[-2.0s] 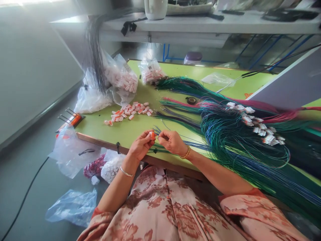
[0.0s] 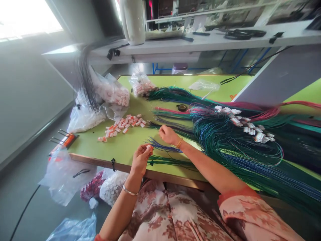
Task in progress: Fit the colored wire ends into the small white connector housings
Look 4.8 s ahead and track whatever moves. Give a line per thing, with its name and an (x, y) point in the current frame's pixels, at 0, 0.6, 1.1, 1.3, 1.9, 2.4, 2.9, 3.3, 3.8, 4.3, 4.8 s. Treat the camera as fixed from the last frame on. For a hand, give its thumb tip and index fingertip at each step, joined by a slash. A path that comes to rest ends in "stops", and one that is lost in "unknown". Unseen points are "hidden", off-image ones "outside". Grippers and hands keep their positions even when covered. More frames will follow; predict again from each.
white and orange connector housing: (149, 148) (155, 145) (155, 147) (156, 148) (155, 147) (153, 144) (151, 145) (152, 144) (152, 142) (156, 141) (157, 141)
thin dark wire: (160, 130) (160, 144) (161, 146) (161, 147) (159, 146) hidden hidden hidden hidden hidden hidden
thin dark wire: hidden hidden hidden hidden hidden hidden (164, 126) (164, 125) (152, 129) (160, 141) (161, 141)
left hand: (151, 146)/(149, 146) (157, 145)/(154, 143) (156, 147)/(155, 145) (156, 147)/(154, 146) (157, 145)/(155, 145) (155, 142)/(153, 143) (154, 143)/(152, 143) (154, 142)/(152, 143) (154, 140)/(152, 140) (156, 139)/(154, 138) (159, 140)/(156, 140)
right hand: (160, 133)/(159, 134) (159, 147)/(161, 149) (160, 150)/(163, 152) (160, 150)/(162, 153) (159, 150)/(160, 152) (164, 128)/(163, 130) (164, 127)/(164, 127) (165, 127)/(163, 127) (153, 132)/(153, 133) (162, 143)/(163, 145) (161, 143)/(164, 145)

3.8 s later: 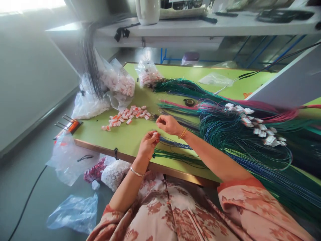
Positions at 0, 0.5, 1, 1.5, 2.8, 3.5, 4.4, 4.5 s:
white and orange connector housing: (156, 135) (160, 134) (161, 135) (162, 134) (159, 134) (160, 131) (163, 133) (163, 134)
thin dark wire: (157, 122) (165, 135) (166, 135) (166, 135) hidden hidden hidden hidden
thin dark wire: hidden hidden hidden hidden (163, 111) (166, 127) (167, 134) (167, 135)
left hand: (158, 133)/(156, 133) (161, 133)/(158, 131) (164, 133)/(160, 133) (165, 133)/(161, 133) (161, 133)/(159, 134) (161, 129)/(159, 128) (165, 132)/(162, 131) (166, 132)/(162, 133)
right hand: (157, 125)/(157, 126) (166, 137)/(167, 139) (165, 137)/(168, 140) (165, 137)/(166, 140) (164, 113)/(163, 113) (166, 129)/(168, 131) (167, 135)/(168, 139) (167, 135)/(168, 139)

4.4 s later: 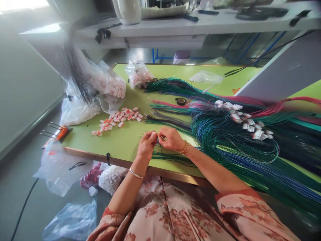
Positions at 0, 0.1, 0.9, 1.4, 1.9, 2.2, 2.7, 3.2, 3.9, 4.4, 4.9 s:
white and orange connector housing: (154, 135) (155, 136) (153, 133) (153, 133) (153, 133) (154, 133) (154, 130) (156, 129) stops
thin gray wire: hidden hidden hidden (163, 112) (163, 112) (164, 110) (156, 118) (161, 129) stops
left hand: (156, 134)/(154, 134) (157, 134)/(154, 135) (155, 131)/(153, 131) (154, 132)/(153, 132) (154, 132)/(153, 132) (155, 132)/(153, 132) (155, 129)/(153, 128) (157, 128)/(154, 127) (158, 128)/(156, 128) (160, 128)/(157, 129) (162, 127)/(158, 127)
right hand: (159, 137)/(160, 140) (159, 137)/(160, 141) (167, 113)/(166, 114) (164, 114)/(164, 114) (166, 114)/(164, 115) (165, 112)/(163, 112) (156, 121)/(157, 122) (162, 132)/(162, 133) stops

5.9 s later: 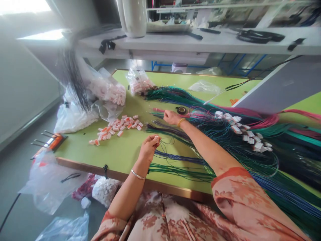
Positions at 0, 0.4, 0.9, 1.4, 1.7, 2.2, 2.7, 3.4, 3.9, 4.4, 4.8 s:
thin teal wire: (164, 116) (157, 112) (161, 131) (163, 134) (163, 136) (162, 136) hidden hidden hidden hidden hidden
thin pink wire: hidden hidden hidden hidden hidden hidden (171, 114) (170, 113) (162, 112) (160, 110) (165, 125)
left hand: (159, 137)/(157, 137) (158, 137)/(157, 137) (158, 136)/(156, 134) (159, 135)/(157, 134) (161, 137)/(158, 136) (161, 136)/(157, 136) (161, 136)/(159, 136) (161, 137)/(159, 137) (161, 137)/(159, 137) (161, 136)/(159, 137) (162, 131)/(159, 132)
right hand: (165, 118)/(164, 118) (160, 115)/(159, 116) (162, 135)/(163, 135) (163, 137)/(164, 137) (162, 138)/(163, 139) (162, 139)/(163, 141) (173, 116)/(172, 117) (172, 117)/(170, 115) (163, 115)/(163, 115) (162, 113)/(162, 114) (165, 129)/(166, 129)

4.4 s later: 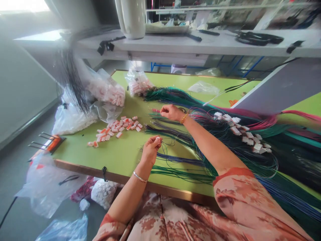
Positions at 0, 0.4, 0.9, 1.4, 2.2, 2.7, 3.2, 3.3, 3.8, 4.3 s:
white and orange connector housing: (159, 139) (159, 135) (163, 133) stops
thin pink wire: (160, 111) (164, 127) (166, 130) (166, 130) hidden hidden hidden hidden hidden hidden
thin pink wire: hidden hidden hidden hidden (172, 113) (169, 112) (155, 119) (157, 123) (164, 129) (164, 130)
left hand: (161, 138)/(159, 138) (162, 133)/(159, 133) (165, 130)/(161, 131) (166, 130)/(162, 131) (162, 131)/(160, 132) (162, 131)/(160, 132) (161, 130)/(158, 130) stops
right hand: (161, 114)/(161, 115) (165, 130)/(165, 130) (166, 132)/(167, 132) (166, 133)/(166, 133) (173, 116)/(172, 116) (170, 115)/(169, 115) (155, 122)/(156, 123) (158, 126)/(158, 127) (165, 131)/(166, 131) (165, 132)/(165, 133)

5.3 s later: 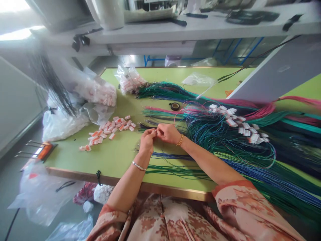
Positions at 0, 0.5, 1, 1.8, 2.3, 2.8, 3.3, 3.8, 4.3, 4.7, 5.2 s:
white and orange connector housing: (154, 132) (210, 103) (214, 112) hidden hidden hidden hidden hidden hidden hidden hidden
white and orange connector housing: hidden hidden hidden hidden hidden hidden (113, 142) (120, 147) (126, 154) (132, 159) (135, 160)
thin green wire: hidden hidden hidden hidden hidden hidden hidden (147, 162) (140, 163) stops
left hand: (157, 130)/(154, 131) (157, 128)/(156, 124) (162, 131)/(160, 126) (140, 143)/(138, 137) (124, 143)/(123, 139) (114, 139)/(116, 137) (116, 144)/(115, 141) (120, 145)/(118, 146) (126, 158)/(126, 149) (132, 162)/(133, 153) (135, 164)/(136, 155)
right hand: (157, 133)/(158, 133) (208, 111)/(214, 100) (214, 117)/(211, 113) (176, 126)/(176, 124) (172, 127)/(170, 126) (163, 141)/(159, 139) (160, 136)/(156, 134) (148, 166)/(149, 165) (141, 168)/(142, 168) (139, 166)/(141, 165) (142, 165)/(145, 167)

